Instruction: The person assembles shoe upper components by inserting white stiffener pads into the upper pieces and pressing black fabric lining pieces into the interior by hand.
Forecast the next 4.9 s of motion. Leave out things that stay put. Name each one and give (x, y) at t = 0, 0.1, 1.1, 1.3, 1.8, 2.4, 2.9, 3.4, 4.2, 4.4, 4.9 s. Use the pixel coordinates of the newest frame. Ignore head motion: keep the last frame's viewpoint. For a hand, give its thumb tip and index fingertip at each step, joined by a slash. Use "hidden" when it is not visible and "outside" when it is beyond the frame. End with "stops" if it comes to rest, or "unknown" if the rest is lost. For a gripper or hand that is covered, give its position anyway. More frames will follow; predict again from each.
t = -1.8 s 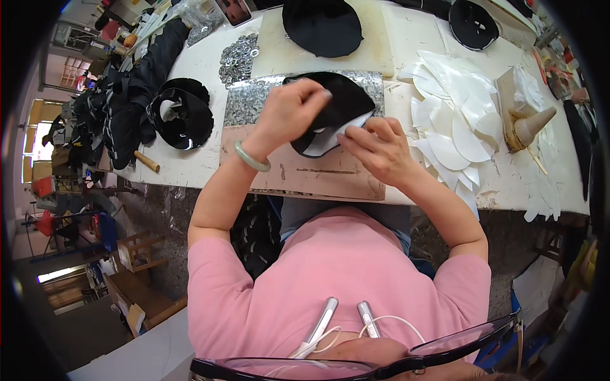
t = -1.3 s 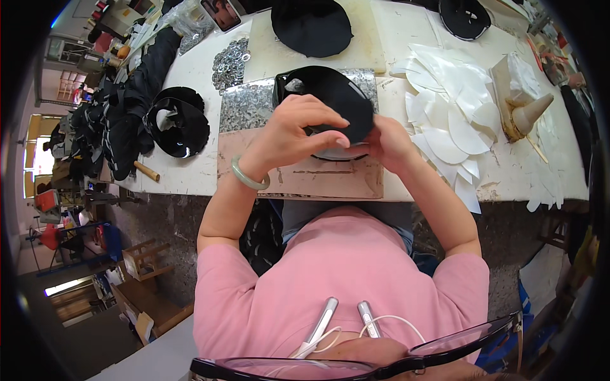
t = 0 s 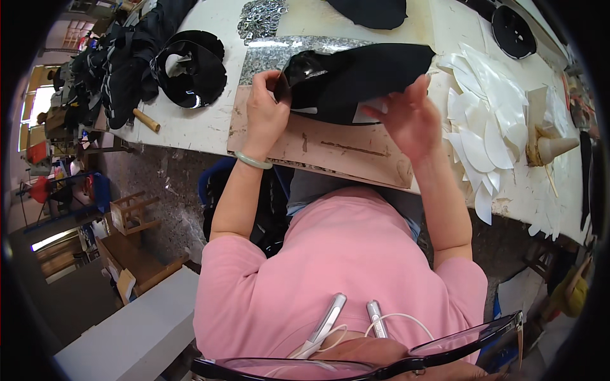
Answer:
black patent shoe upper: (329, 95) (330, 94) (331, 96) (331, 96) (342, 86) (349, 82) (351, 76) (354, 76) (354, 129) (357, 121) (354, 124)
black fabric lining piece: (367, 74) (363, 78) (369, 86) (369, 86) (373, 76) (385, 74) (384, 68) (378, 64) (364, 120) (357, 109) (345, 129)
left hand: (287, 88)/(277, 73) (287, 92)/(276, 74) (305, 112)/(273, 82) (306, 112)/(274, 81) (314, 116)/(289, 92) (350, 141)/(350, 110) (368, 133)/(379, 103) (327, 56)/(345, 26) (326, 120)/(347, 77) (334, 118)/(354, 69) (334, 120)/(350, 65)
right hand: (418, 81)/(388, 72) (388, 107)/(366, 85) (353, 106)/(359, 92) (353, 107)/(359, 95) (355, 106)/(360, 90) (388, 98)/(397, 98) (391, 97)/(403, 94) (398, 85)/(411, 79) (386, 124)/(373, 118) (371, 110)/(364, 103) (376, 147)/(368, 139)

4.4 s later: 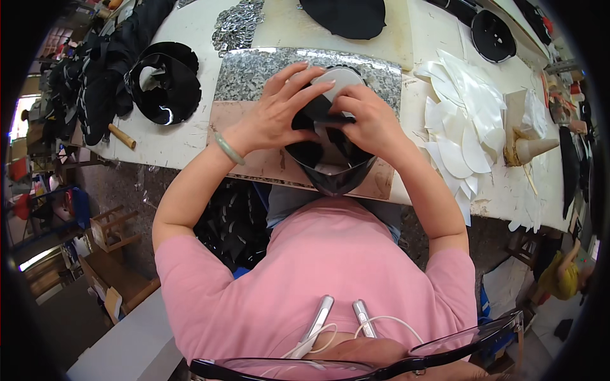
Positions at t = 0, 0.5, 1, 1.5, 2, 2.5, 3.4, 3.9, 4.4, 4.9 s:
black patent shoe upper: (334, 135) (331, 139) (339, 142) (322, 147) (329, 146) (334, 146) stops
black fabric lining piece: (334, 124) (322, 144) (336, 112) (320, 136) (326, 115) (331, 110) (330, 112) (337, 111) (336, 115) (338, 122)
left hand: (310, 132)/(331, 84) (311, 134)/(326, 78) (311, 150)/(300, 91) (288, 190)/(291, 187) (293, 177)/(301, 166) (302, 149)/(308, 134) (315, 139)/(314, 77) (309, 124)/(313, 87) (307, 131)/(314, 109) (321, 124)/(334, 98)
right hand: (348, 123)/(340, 117) (354, 161)/(346, 154) (347, 103)/(359, 100) (333, 131)/(336, 114) (331, 100)/(344, 97) (335, 102)/(346, 87) (347, 122)/(353, 115) (358, 128)/(370, 98) (361, 120)/(368, 106) (354, 134)/(345, 108)

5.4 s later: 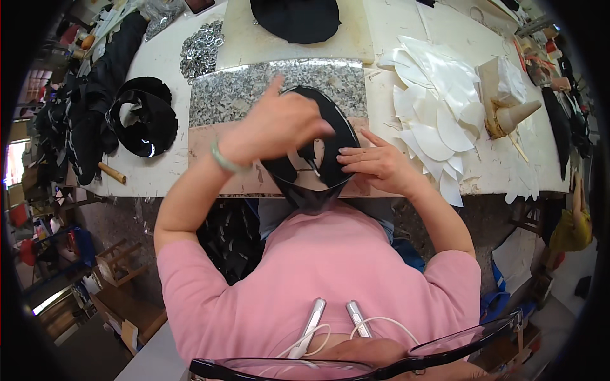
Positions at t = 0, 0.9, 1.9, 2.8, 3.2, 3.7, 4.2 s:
black patent shoe upper: (311, 154) (288, 104) (281, 142) (263, 100) (277, 101) (313, 125) (319, 124)
black fabric lining piece: (322, 124) (277, 119) hidden hidden hidden (312, 146) (323, 151)
left hand: (323, 141)/(322, 121) (276, 104)/(275, 101) (290, 172)/(289, 150) (283, 150)/(277, 109) (260, 132)/(271, 90) (293, 124)/(291, 91) (297, 129)/(297, 112)
right hand: (355, 182)/(347, 169) (304, 94)/(309, 59) (306, 163)/(311, 161) (306, 132)/(309, 121) (303, 139)/(311, 123) (303, 97)/(329, 108) (306, 84)/(312, 88)

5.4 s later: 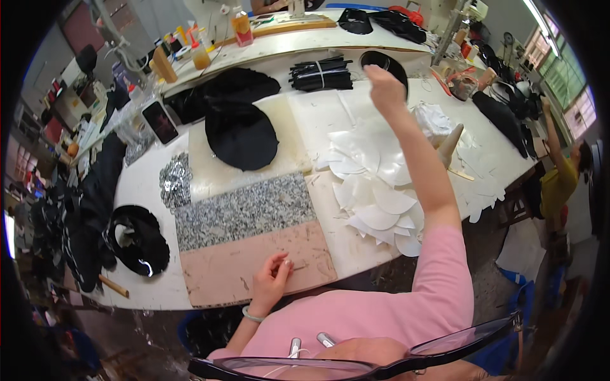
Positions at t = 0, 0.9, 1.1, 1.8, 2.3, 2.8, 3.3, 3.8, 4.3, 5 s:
black patent shoe upper: (385, 74) (375, 95) stops
black fabric lining piece: (394, 78) (377, 107) stops
black shoe upper with gray interior: (137, 241) (137, 241) (137, 241) (135, 242) (184, 218) (228, 252) (259, 230) stops
white semicircular stiffener pad: hidden hidden hidden hidden (388, 200) (375, 225) (391, 221) (424, 242) (368, 260) (277, 262)
left hand: (286, 264)/(286, 256) (201, 246)/(193, 238) (181, 254)/(165, 245) (128, 243)/(125, 243) (148, 254)/(146, 235) (199, 275)/(194, 249) (274, 257)/(257, 236) (379, 212)/(383, 202) (361, 264)/(370, 238) (258, 263)/(247, 252)
right hand: (373, 80)/(369, 74) (268, 163)/(258, 145) (270, 167)/(259, 152) (369, 225)/(366, 216) (384, 212)/(398, 190) (392, 213)/(392, 210) (402, 221)/(405, 205) (437, 240)/(435, 236) (383, 247)/(377, 243) (288, 256)/(289, 246)

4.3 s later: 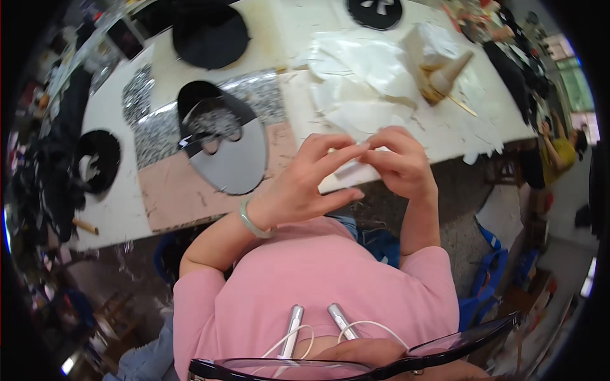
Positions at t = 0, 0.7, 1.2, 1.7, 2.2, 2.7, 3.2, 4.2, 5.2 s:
black shoe upper with gray interior: (223, 137) (223, 137) (223, 137) (223, 137) (223, 137) (223, 137) (229, 139) (215, 126) (230, 127)
white semicircular stiffener pad: (349, 174) (242, 172) (239, 156) (245, 173) (244, 176) (236, 169) (244, 172) (198, 111) (209, 110)
left hand: (340, 179)/(354, 146) (220, 174)/(210, 161) (231, 192)/(226, 187) (219, 178)/(217, 171) (221, 175)/(213, 169) (254, 205)/(254, 177) (227, 96)/(225, 105) (204, 178)/(208, 164) (237, 178)/(239, 154)
right hand: (370, 162)/(362, 156) (255, 165)/(257, 154) (255, 148)/(256, 143) (256, 164)/(261, 156) (256, 166)/(259, 155) (263, 155)/(276, 139) (282, 154)/(285, 149) (470, 125)/(480, 114) (476, 140)/(484, 124)

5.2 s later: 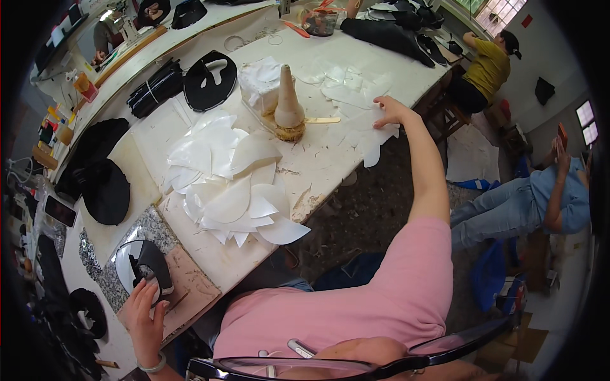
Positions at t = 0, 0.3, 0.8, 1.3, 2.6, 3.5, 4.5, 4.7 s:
sheet of overlapping thin white pieces: (367, 129) (373, 124) (361, 144) (359, 143) (349, 149) (362, 143) (369, 155) (365, 154)
left hand: (162, 306)/(153, 289) (175, 297)/(171, 280) (306, 231)/(307, 215) (338, 198)/(331, 164) (338, 188)/(344, 170) (353, 187)/(362, 172) (383, 172)/(374, 162) (382, 165)/(376, 157)
right hand: (377, 130)/(378, 107) (383, 154)/(370, 133) (371, 172)/(355, 157) (339, 153)/(344, 145) (340, 154)/(337, 138) (385, 149)/(377, 129) (390, 157)/(397, 158) (386, 152)/(388, 151)

